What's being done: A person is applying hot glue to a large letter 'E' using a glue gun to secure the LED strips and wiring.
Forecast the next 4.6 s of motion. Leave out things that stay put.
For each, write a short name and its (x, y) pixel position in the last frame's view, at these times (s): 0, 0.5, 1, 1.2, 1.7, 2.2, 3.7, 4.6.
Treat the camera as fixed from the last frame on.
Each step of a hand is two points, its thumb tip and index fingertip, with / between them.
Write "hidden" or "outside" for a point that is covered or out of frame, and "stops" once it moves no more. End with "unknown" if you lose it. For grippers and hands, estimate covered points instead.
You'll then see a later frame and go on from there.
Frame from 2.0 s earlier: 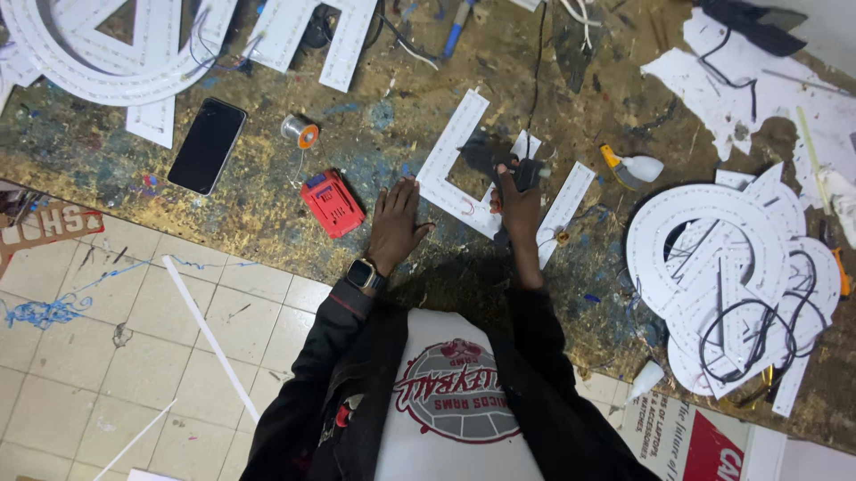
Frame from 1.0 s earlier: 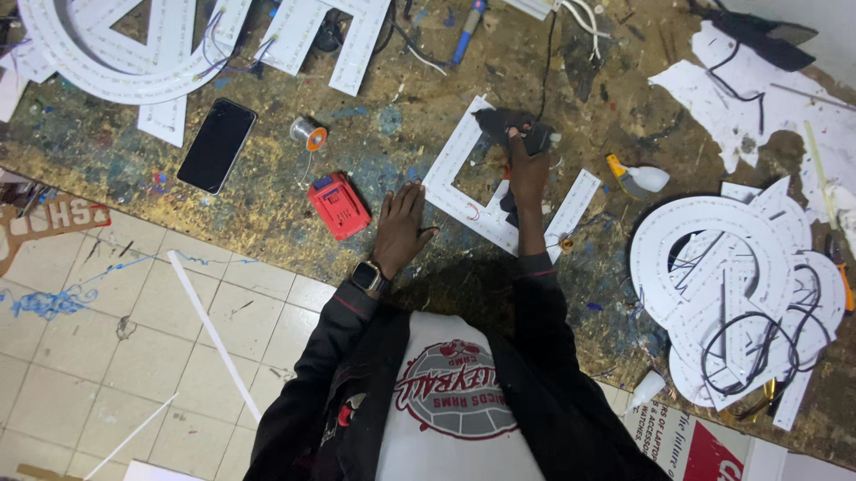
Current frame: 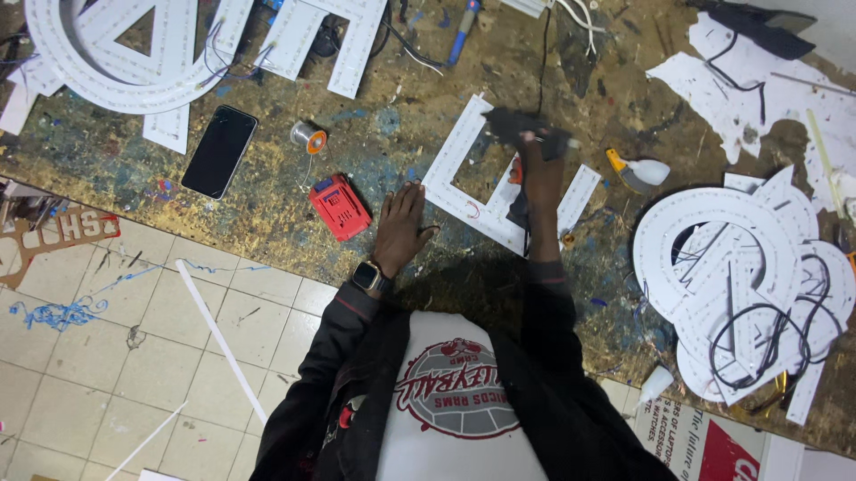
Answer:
black hot glue gun with orange trigger: (527, 132) (646, 187) (560, 190) (549, 184) (544, 179) (552, 189) (569, 171) (572, 165)
white letter E with LED strips: (492, 215) (482, 195) stops
left hand: (440, 228)/(423, 187) (444, 192)/(409, 161) (458, 224)/(438, 196) (456, 241)/(442, 212) (458, 243)/(445, 206) stops
right hand: (528, 134)/(524, 139) (661, 197)/(663, 192) (556, 195)/(570, 200) (554, 189)/(551, 198) (549, 187)/(550, 193) (555, 195)/(555, 197) (570, 173)/(562, 190) (575, 167)/(562, 182)

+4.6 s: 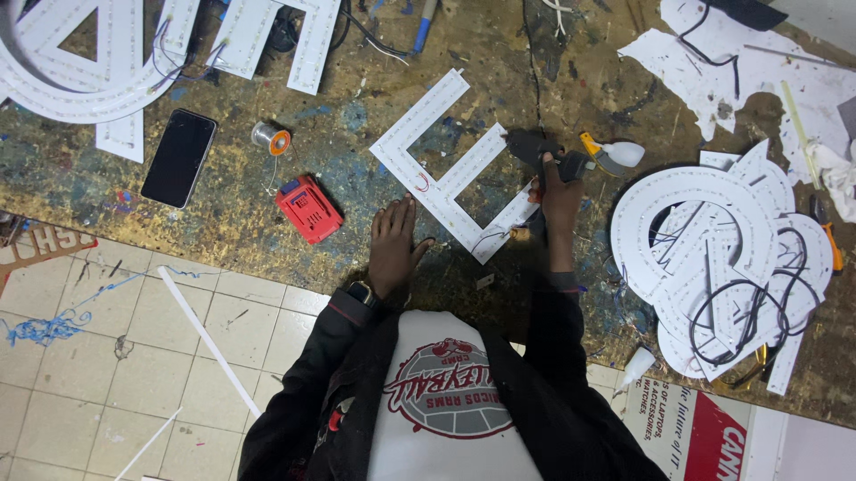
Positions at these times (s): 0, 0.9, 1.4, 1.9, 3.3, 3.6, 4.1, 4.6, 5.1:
black hot glue gun with orange trigger: (544, 152) (541, 171) (509, 195) (509, 192) (502, 83) (503, 85) (498, 84) (504, 88) (604, 187)
right hand: (548, 155)/(536, 171) (548, 173)/(541, 185) (508, 200)/(515, 198) (514, 198)/(528, 193) (501, 82)/(497, 104) (504, 83)/(498, 107) (498, 80)/(491, 104) (509, 87)/(505, 102) (623, 179)/(603, 180)

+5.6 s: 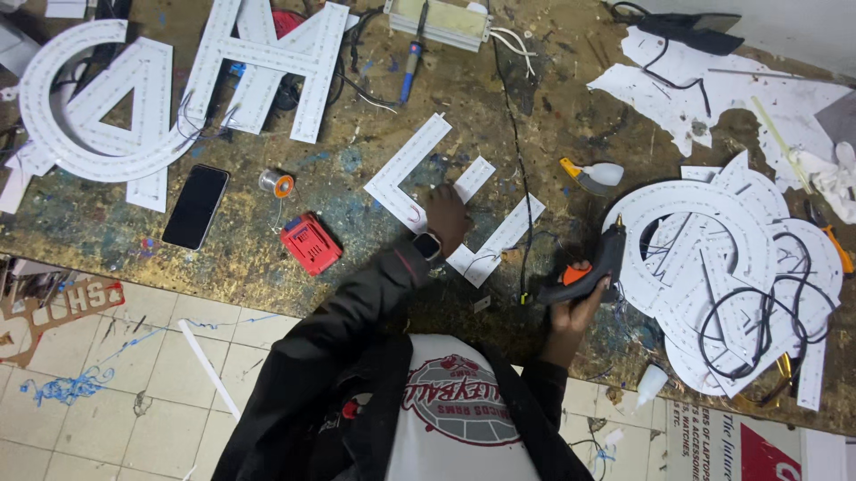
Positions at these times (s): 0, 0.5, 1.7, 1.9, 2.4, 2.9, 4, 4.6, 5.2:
black hot glue gun with orange trigger: (605, 265) (592, 268) (559, 261) (559, 256) (550, 248) (562, 241) (553, 243) stops
white letter E with LED strips: (456, 198) (438, 196) (259, 13) (230, 23) (242, 60) stops
white letter C with LED strips: (643, 203) (643, 203) (643, 203) (643, 203) (643, 203) (643, 203) (620, 141) (392, 128) (398, 142)
red battery pack: (310, 243) (310, 243) (310, 243) (310, 243) (310, 243) (310, 243) (310, 243) (323, 235) (351, 216)
left hand: (471, 218)/(449, 185) (452, 194)/(438, 184) (260, 24)/(254, 17) (231, 117)/(227, 118) (208, 91)/(190, 96) (226, 230)/(223, 230) (468, 258)/(474, 252) (343, 261)/(293, 215) (377, 244)/(369, 235)
right hand: (609, 274)/(592, 260) (603, 276)/(587, 268) (567, 272)/(557, 266) (565, 262)/(549, 275) (556, 257)/(542, 273) (575, 251)/(567, 256) (641, 258)/(663, 245) (425, 231)/(434, 220) (432, 280)/(440, 270)

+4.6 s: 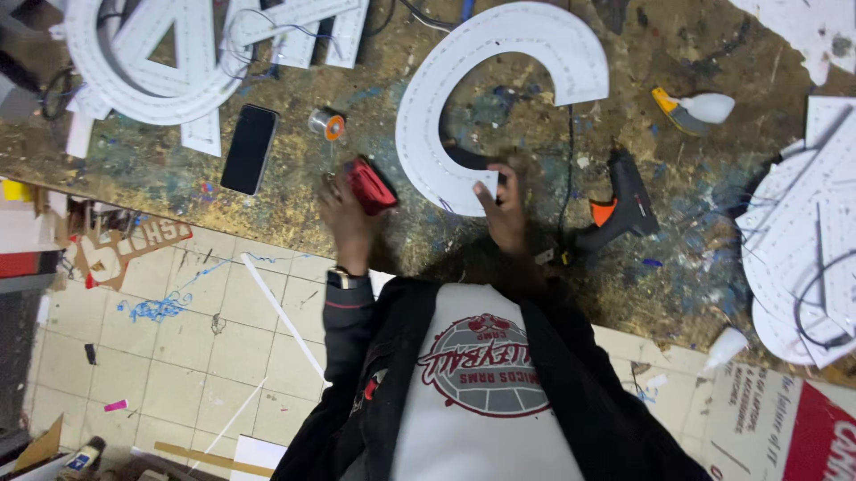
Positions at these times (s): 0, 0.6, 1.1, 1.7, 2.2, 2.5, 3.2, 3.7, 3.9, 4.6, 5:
red battery pack: (369, 186) (398, 166) (398, 177) stops
left hand: (391, 214)/(339, 165) (426, 197)/(418, 187) (480, 238)/(488, 240) (461, 220)/(463, 219) (475, 205)/(476, 205) (475, 215)/(486, 212) (484, 228)/(475, 239) (521, 226)/(516, 231) (521, 221)/(525, 225) (491, 219)/(502, 226) (468, 212)/(472, 212)
right hand: (479, 184)/(489, 171) (482, 235)/(491, 224) (506, 205)/(501, 198) (478, 218)/(483, 225) (513, 209)/(505, 205) (471, 220)/(459, 214) (544, 215)/(538, 227) (525, 213)/(529, 224) (534, 201)/(528, 202) (505, 217)/(503, 204) (496, 235)/(486, 241)

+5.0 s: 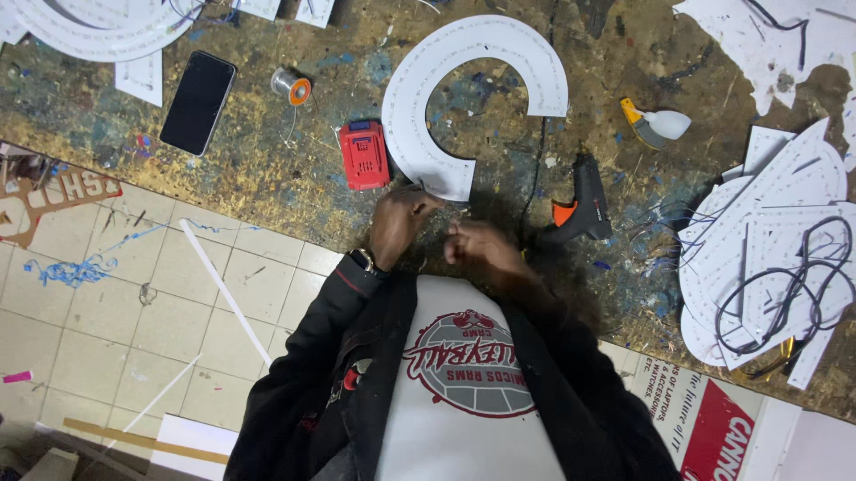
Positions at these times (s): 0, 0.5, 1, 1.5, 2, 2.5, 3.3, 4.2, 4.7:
left hand: (435, 198)/(439, 199) (417, 190)/(426, 192) (399, 205)/(399, 201) (434, 184)/(438, 179) (450, 222)/(459, 209) (402, 206)/(408, 199) (371, 193)/(371, 195) (362, 183)/(361, 189) (369, 182)/(363, 187)
right hand: (461, 224)/(449, 229) (449, 183)/(436, 177) (401, 229)/(408, 242) (437, 179)/(428, 175) (460, 149)/(448, 152) (442, 168)/(440, 166) (405, 184)/(412, 176) (377, 183)/(384, 189) (377, 184)/(383, 187)

